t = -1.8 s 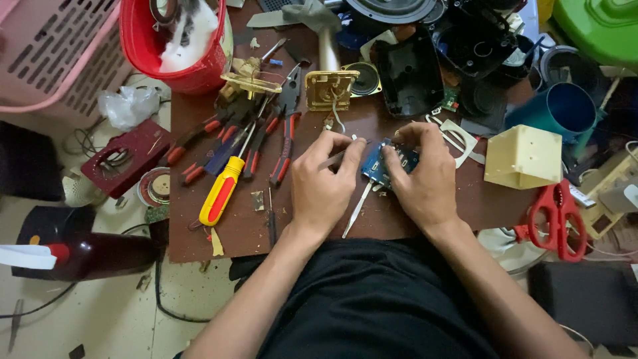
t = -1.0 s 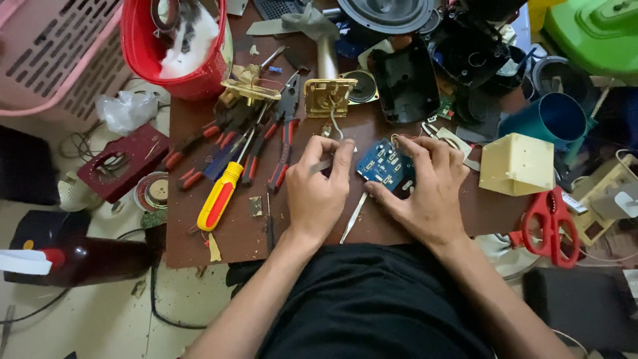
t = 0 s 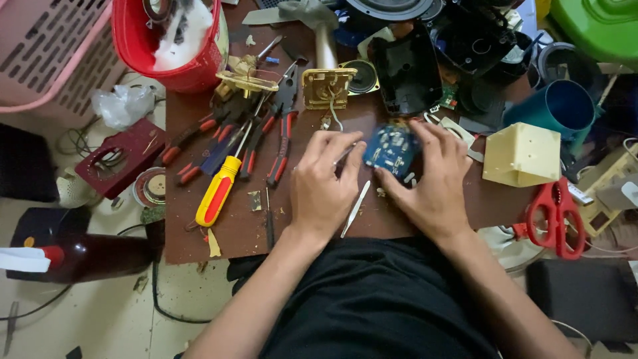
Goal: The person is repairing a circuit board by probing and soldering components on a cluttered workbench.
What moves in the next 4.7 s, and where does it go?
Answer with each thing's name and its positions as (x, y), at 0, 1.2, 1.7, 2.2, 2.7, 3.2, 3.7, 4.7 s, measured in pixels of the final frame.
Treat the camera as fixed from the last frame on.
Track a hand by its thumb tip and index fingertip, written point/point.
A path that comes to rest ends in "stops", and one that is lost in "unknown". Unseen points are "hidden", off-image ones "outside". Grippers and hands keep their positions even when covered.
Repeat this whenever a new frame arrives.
flat metal tweezers: (343, 157) (343, 160) (366, 174) (370, 178) (374, 180) (371, 178) (370, 178) (367, 175)
left hand: (361, 145)/(362, 138) (362, 145)/(362, 138) (389, 162)/(386, 156) (381, 170)/(385, 172) (385, 165)/(384, 168) (386, 162)/(384, 161) stops
right hand: (381, 172)/(412, 121) (396, 167)/(414, 126) (381, 169)/(406, 127) (384, 171)/(403, 128) stops

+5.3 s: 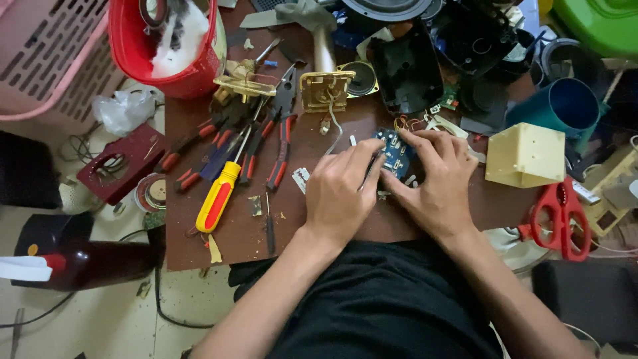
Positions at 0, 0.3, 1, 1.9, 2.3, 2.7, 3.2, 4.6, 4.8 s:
flat metal tweezers: (368, 172) (367, 175) (372, 179) (376, 186) (386, 195) (386, 192) (358, 182) (356, 157) (356, 157)
left hand: (384, 156)/(383, 147) (384, 161)/(383, 153) (385, 162)/(387, 158) (391, 170)/(389, 168) (394, 172)/(395, 167) (395, 169)/(395, 169) (381, 156)/(378, 153) (317, 145)/(318, 134) (321, 147)/(323, 134)

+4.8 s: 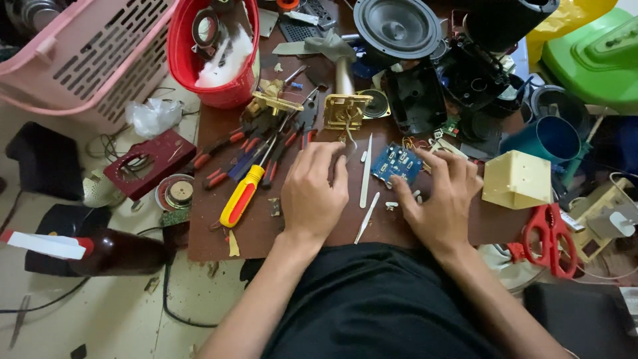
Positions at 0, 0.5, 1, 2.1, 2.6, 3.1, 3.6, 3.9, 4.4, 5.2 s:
serrated knife with steel handle: (309, 46) (309, 46) (335, 41) (335, 65) (303, 150) (311, 168) (351, 213) (322, 183) (318, 175) (365, 231)
left hand: (342, 158)/(345, 147) (327, 72)/(332, 61) (315, 55)/(307, 41) (324, 103)/(329, 104) (386, 156)/(378, 149) (367, 171)/(365, 156) (381, 176)/(392, 165) (373, 172)/(371, 161) (384, 177)/(381, 167) (391, 195)/(397, 184)
right hand: (393, 180)/(419, 150) (423, 179)/(426, 169) (424, 172)/(428, 159) (398, 179)/(420, 151) (391, 190)/(409, 147) (385, 188)/(405, 147) (386, 190)/(404, 150) (387, 189)/(404, 150) (398, 182)/(402, 175) (389, 187)/(405, 149)

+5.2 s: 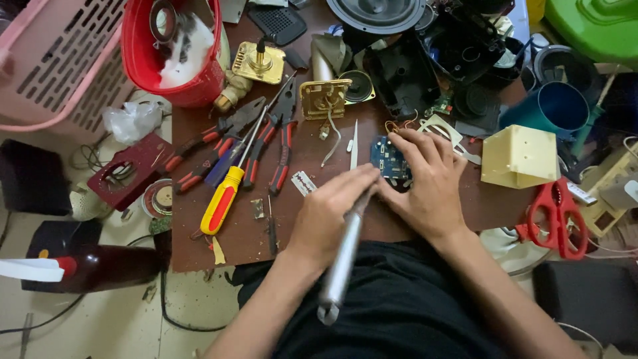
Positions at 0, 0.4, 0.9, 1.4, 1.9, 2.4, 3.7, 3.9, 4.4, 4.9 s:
serrated knife with steel handle: (351, 227) (321, 224) (284, 189) (296, 190) (290, 184) (302, 202) (357, 238) stops
left hand: (375, 187)/(382, 175) (361, 179)/(367, 162) (340, 166)/(344, 153) (354, 177)/(358, 171) (345, 170)/(352, 170) (349, 171)/(358, 157) (379, 197)/(384, 179) stops
right hand: (376, 178)/(390, 135) (373, 180)/(390, 135) (378, 182)/(370, 157) (382, 173)/(389, 161) (394, 164)/(397, 163) (375, 169)/(400, 131) (382, 182)/(388, 138) stops

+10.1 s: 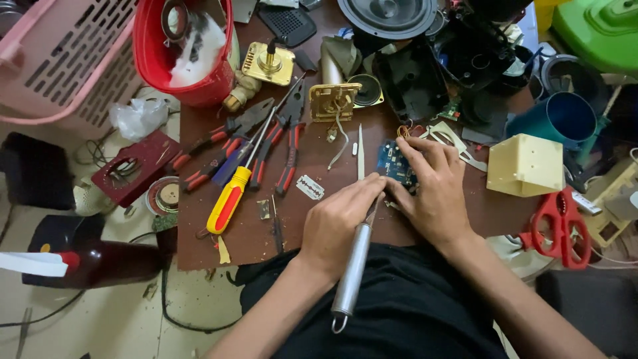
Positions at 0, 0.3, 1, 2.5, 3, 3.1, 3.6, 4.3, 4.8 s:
serrated knife with steel handle: (360, 239) (360, 244) (363, 239) (362, 239) (379, 250) (375, 251) (377, 248) (368, 250) (369, 250)
left hand: (384, 196)/(388, 180) (383, 199)/(388, 183) (385, 196)/(389, 180) (384, 199)/(390, 182) (384, 199)/(391, 182) (381, 200)/(390, 179) (369, 197)/(391, 176) (383, 202)/(389, 184) (384, 199)/(386, 184)

